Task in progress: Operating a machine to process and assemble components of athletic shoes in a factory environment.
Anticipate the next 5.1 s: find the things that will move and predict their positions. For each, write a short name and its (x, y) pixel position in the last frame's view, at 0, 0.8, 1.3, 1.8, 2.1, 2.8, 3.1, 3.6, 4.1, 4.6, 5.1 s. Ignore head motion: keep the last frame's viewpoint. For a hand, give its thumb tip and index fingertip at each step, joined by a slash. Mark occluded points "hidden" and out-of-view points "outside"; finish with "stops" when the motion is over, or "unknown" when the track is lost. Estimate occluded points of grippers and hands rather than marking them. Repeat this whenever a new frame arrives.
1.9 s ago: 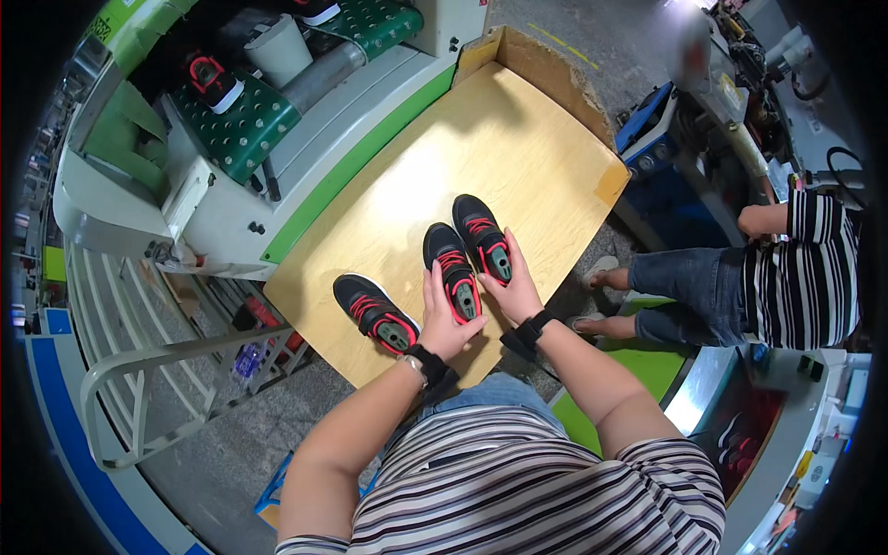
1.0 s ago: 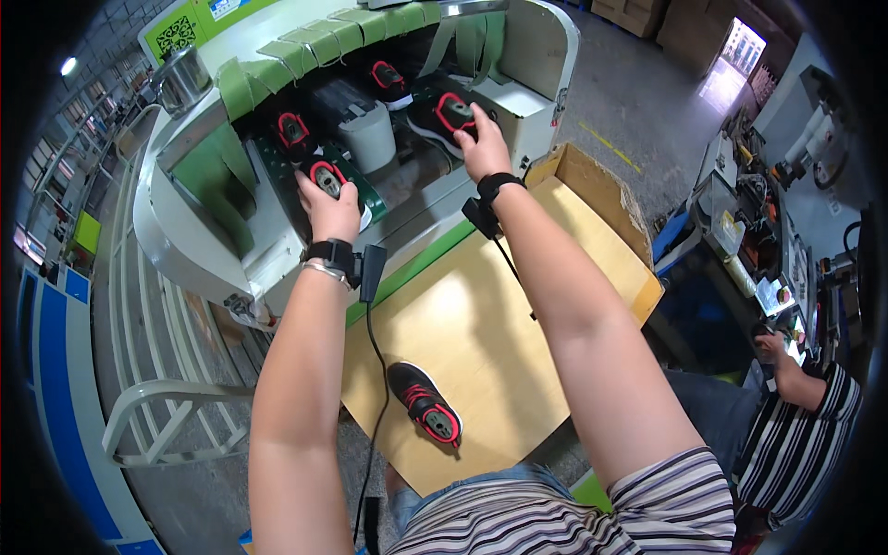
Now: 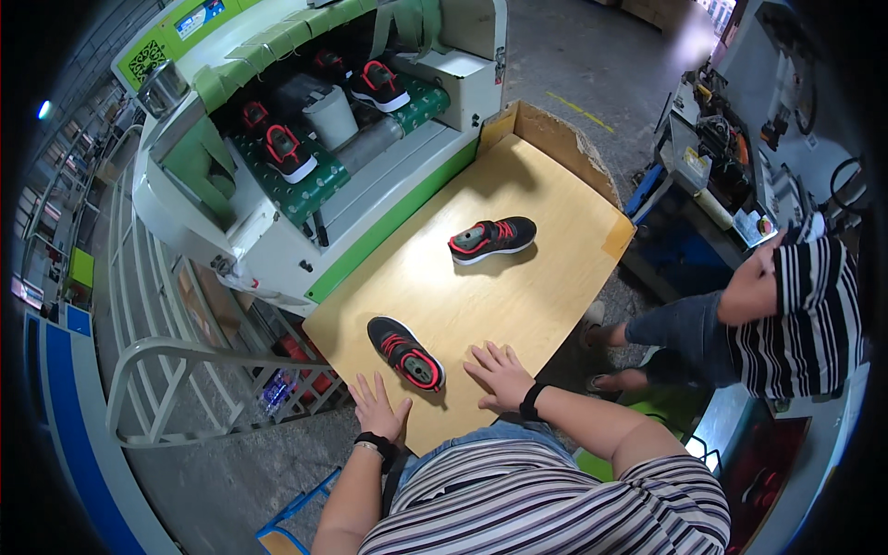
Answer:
black and red sneaker: (405, 354) (405, 354) (387, 338) (453, 383) (444, 249) (363, 88) stops
black and red sneaker: (493, 239) (445, 303) (442, 305) (442, 298) (326, 186) (251, 127) stops
black and red sneaker: hidden hidden hidden hidden hidden (520, 189) (515, 193) (430, 259) (424, 358) (423, 357) (417, 351)
left hand: (410, 404)/(375, 375) (400, 399)/(372, 373) (444, 314)/(412, 289) (447, 311)/(423, 289) (327, 204)/(297, 190) (401, 372)/(368, 341) (414, 385)/(386, 361) unknown
right hand: (483, 405)/(469, 362) (434, 311)/(429, 301) (412, 386)/(402, 355) (463, 396)/(447, 370) (473, 253)/(473, 220) (451, 215)/(465, 181) (500, 195)/(511, 169) (427, 276)/(431, 268) (436, 384)/(429, 375) (432, 377)/(420, 375) (425, 379)/(414, 376)

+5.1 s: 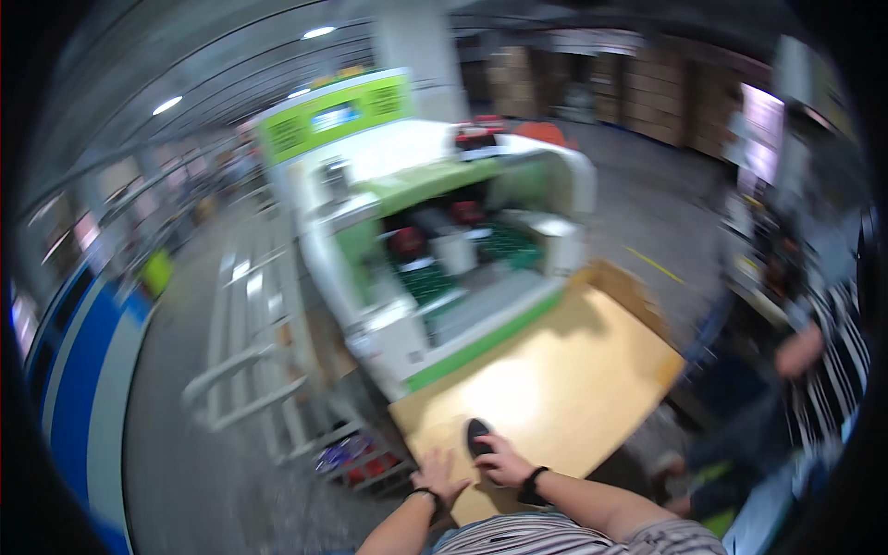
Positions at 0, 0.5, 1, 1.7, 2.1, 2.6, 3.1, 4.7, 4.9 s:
black and red sneaker: (483, 447) (473, 445) (477, 444) (487, 456) (487, 456) (487, 443) (460, 309) (399, 251) (399, 251)
black and red sneaker: hidden hidden (654, 338) (544, 360) (543, 400) (539, 421) (521, 286) (470, 221) (470, 221)
left hand: (471, 482)/(450, 452) (464, 487)/(439, 454) (466, 488)/(444, 455) (466, 489)/(443, 458) (468, 488)/(447, 455) (512, 469)/(475, 437) (474, 330)/(440, 302) (475, 482)/(457, 454) (474, 484)/(456, 456)
right hand: (483, 470)/(475, 466) (478, 472)/(467, 469) (481, 472)/(472, 468) (536, 389)/(567, 360) (582, 403)/(572, 384) (517, 455)/(555, 419) (534, 292)/(551, 272) (524, 504)/(510, 460) (520, 494)/(513, 465)

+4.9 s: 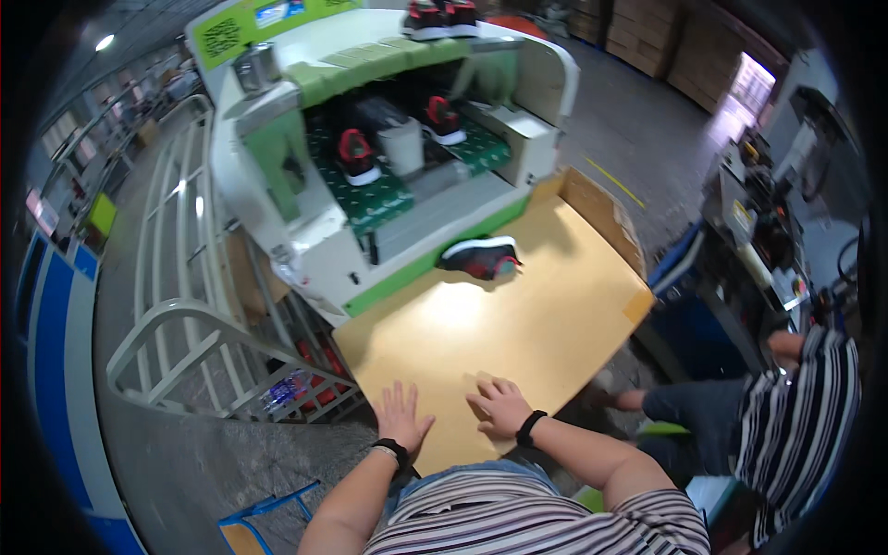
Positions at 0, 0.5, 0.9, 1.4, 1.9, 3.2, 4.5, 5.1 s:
black and red sneaker: (480, 258) (480, 258) (483, 285) (511, 371) (503, 365) (501, 365) (514, 381) (509, 371)
black and red sneaker: hidden hidden hidden hidden hidden (559, 274) (436, 356) (420, 353)
right hand: (483, 432)/(475, 399) (506, 260)/(500, 223) (490, 316)/(507, 269) (523, 381)/(539, 343) (513, 385)/(514, 359) (501, 381)/(510, 363) (479, 349)/(474, 329) (512, 403)/(533, 364)

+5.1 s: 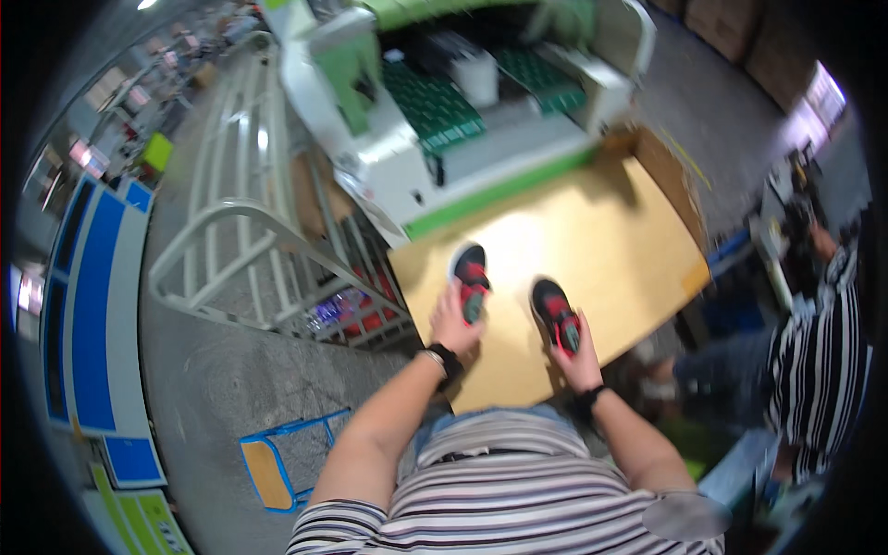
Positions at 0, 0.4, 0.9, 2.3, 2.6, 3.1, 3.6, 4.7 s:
black and red sneaker: (556, 315) (559, 316) (524, 278) (623, 65) stops
black and red sneaker: (470, 282) (483, 315) (484, 284) (488, 70) stops
black and red sneaker: hidden hidden (717, 225) (652, 263) (551, 292) (547, 294) (542, 293) (537, 296)
left hand: (478, 322)/(455, 278) (495, 356)/(459, 311) (493, 310)/(455, 274) (465, 360)/(440, 306) (464, 357)/(436, 305) unknown
right hand: (554, 349)/(580, 313) (550, 352)/(580, 314) (513, 308)/(542, 273) (631, 266)/(644, 251) (531, 316)/(537, 288) (533, 317)/(543, 291) (534, 320)/(548, 294) (540, 321)/(555, 298)

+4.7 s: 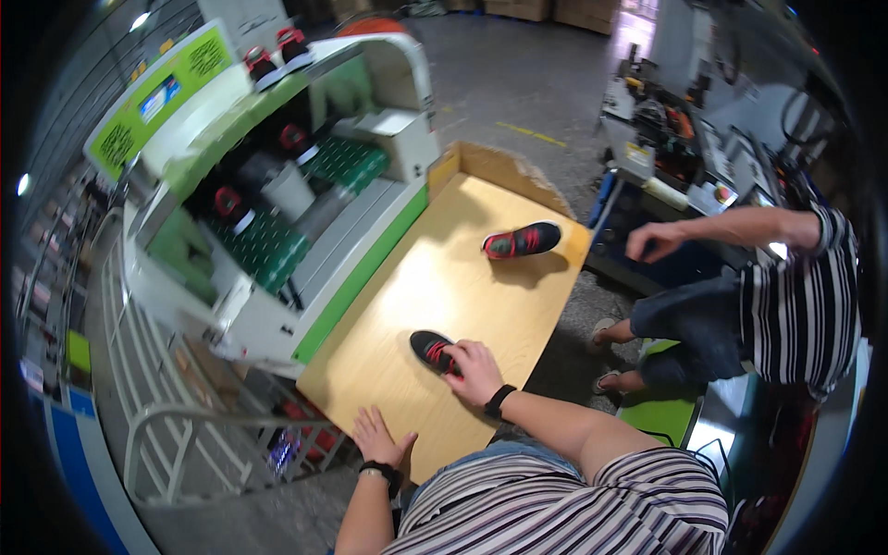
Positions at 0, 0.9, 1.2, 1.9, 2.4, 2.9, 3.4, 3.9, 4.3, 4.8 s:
black and red sneaker: (437, 354) (426, 399) stops
black and red sneaker: (522, 241) (502, 250) (505, 324) (479, 325) (455, 369) stops
black and red sneaker: hidden hidden hidden hidden hidden hidden (402, 335) (402, 335) (392, 322) (460, 284)
right hand: (448, 376)/(448, 350) (509, 281)/(526, 265) (538, 304)/(514, 288) (495, 349)/(497, 305) (474, 394)/(469, 349) (470, 391)/(469, 349) unknown

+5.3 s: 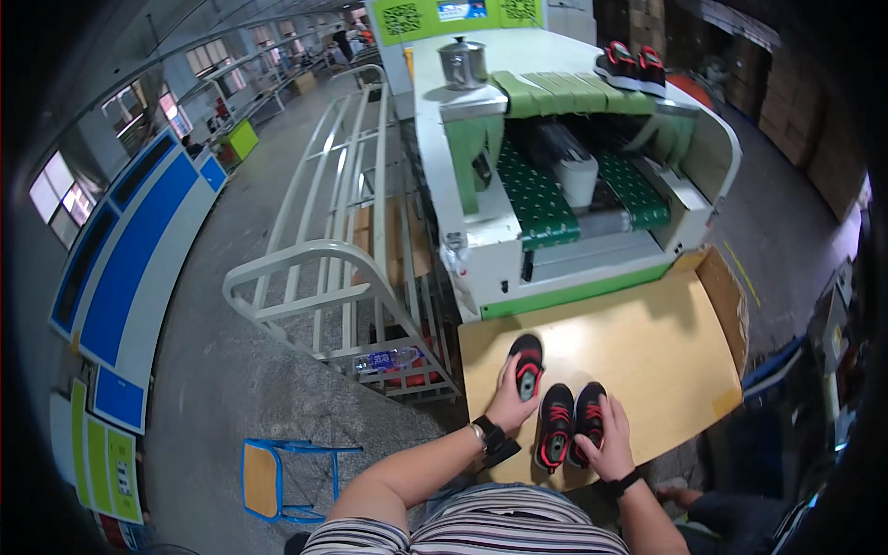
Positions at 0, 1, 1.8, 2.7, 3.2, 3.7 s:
black and red sneaker: (588, 422) (647, 185) (622, 166) stops
black and red sneaker: (523, 369) (577, 187) (552, 178) stops
black and red sneaker: hidden hidden hidden (680, 330) (672, 328) (601, 326)
left hand: (537, 397)/(515, 353) (566, 204)/(532, 177) (510, 434)/(506, 401) (508, 434)/(502, 398) (509, 441)/(503, 405) (533, 413)/(509, 366)
right hand: (578, 440)/(606, 397) (653, 201)/(668, 184) (554, 488)/(579, 444) (562, 471)/(578, 441) (680, 314)/(707, 321) (606, 353)/(615, 324)

